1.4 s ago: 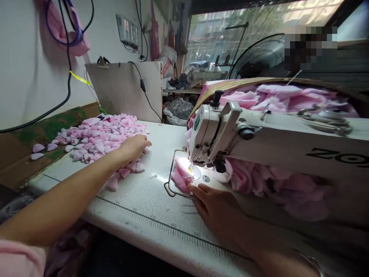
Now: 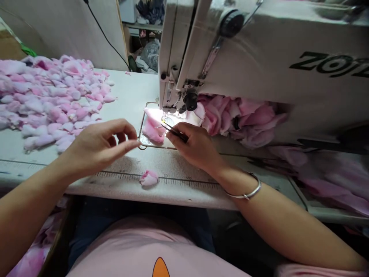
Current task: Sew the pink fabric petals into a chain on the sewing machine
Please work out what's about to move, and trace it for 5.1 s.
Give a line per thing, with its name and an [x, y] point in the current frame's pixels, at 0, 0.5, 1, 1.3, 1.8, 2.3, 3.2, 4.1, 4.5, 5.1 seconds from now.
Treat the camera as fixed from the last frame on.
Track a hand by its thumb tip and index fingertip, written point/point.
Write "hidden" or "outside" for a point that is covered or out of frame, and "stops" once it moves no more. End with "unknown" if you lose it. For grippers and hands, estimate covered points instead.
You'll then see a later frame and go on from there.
pink fabric piece: [153, 128] [153, 128] [153, 128] [153, 128] [153, 128] [153, 128] [153, 128] [159, 135] stops
small pink fabric petal: [149, 178] [149, 162] [160, 144] [162, 137] [167, 136] [166, 132] [163, 126] [167, 130] hidden hidden
metal tweezers: [175, 132] [173, 137] [173, 140] [175, 140] [177, 135] [176, 136] [179, 134] [184, 129] hidden hidden
left hand: [140, 144]/[135, 142] [152, 163]/[148, 167] [166, 149]/[164, 149] [167, 137]/[161, 146] [173, 139]/[170, 142] [172, 134]/[166, 135] [171, 125]/[166, 129] [159, 128]/[156, 130] [160, 128]/[157, 130] [159, 134]/[168, 131]
right hand: [169, 134]/[174, 142] [165, 139]/[168, 144] [163, 144]/[166, 146] [164, 143]/[167, 145] [170, 141]/[169, 141] [165, 135]/[169, 140] [175, 133]/[170, 136] [181, 131]/[179, 133] [178, 125]/[177, 127] [179, 125]/[177, 127]

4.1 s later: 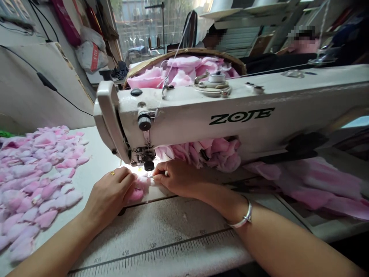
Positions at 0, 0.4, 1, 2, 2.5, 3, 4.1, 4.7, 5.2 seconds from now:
pink fabric piece: [135, 189] [137, 190] [137, 189] [136, 185] [134, 182] hidden [136, 185] [137, 184] [137, 181]
left hand: [133, 182]/[132, 182] [134, 182]/[134, 181] [135, 189]/[145, 180] stops
right hand: [156, 179]/[155, 180] [152, 172]/[153, 173] [154, 171]/[154, 171] [157, 168]/[157, 171] [157, 168]/[157, 171] [159, 167]/[157, 170] [156, 173]/[157, 175] [155, 172]/[155, 173] [157, 168]/[156, 170]

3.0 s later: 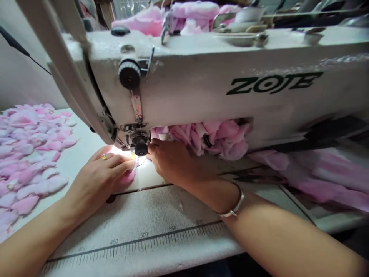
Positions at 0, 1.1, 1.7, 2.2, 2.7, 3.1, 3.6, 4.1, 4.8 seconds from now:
pink fabric piece: hidden [128, 171] [130, 170] [129, 167] [130, 166] [131, 165] [131, 164] [129, 163] [128, 161]
right hand: [155, 152]/[153, 155] [151, 159]/[153, 161] [150, 158]/[151, 159] [153, 154]/[152, 156] [152, 160]/[150, 164] [151, 159]/[151, 161] [151, 159]/[150, 161] [156, 156]/[152, 159] [150, 166]/[145, 170]

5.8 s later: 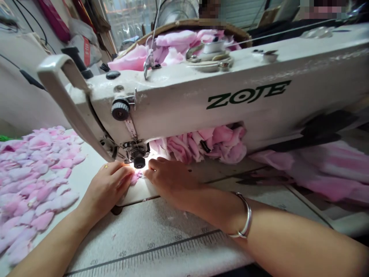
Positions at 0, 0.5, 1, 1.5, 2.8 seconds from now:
pink fabric piece: [134, 176] [133, 172] [133, 171] [130, 170] [123, 164]
left hand: [131, 174]/[133, 173] [134, 177]/[137, 176] [134, 179]/[143, 174] stops
right hand: [155, 175]/[150, 179] [153, 175]/[150, 179] [158, 169]/[156, 172] [155, 170]/[153, 172] [154, 167]/[151, 169]

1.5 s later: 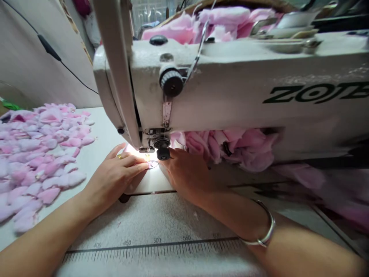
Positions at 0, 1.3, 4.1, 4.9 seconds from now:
pink fabric piece: [141, 159] [135, 152] hidden [147, 161]

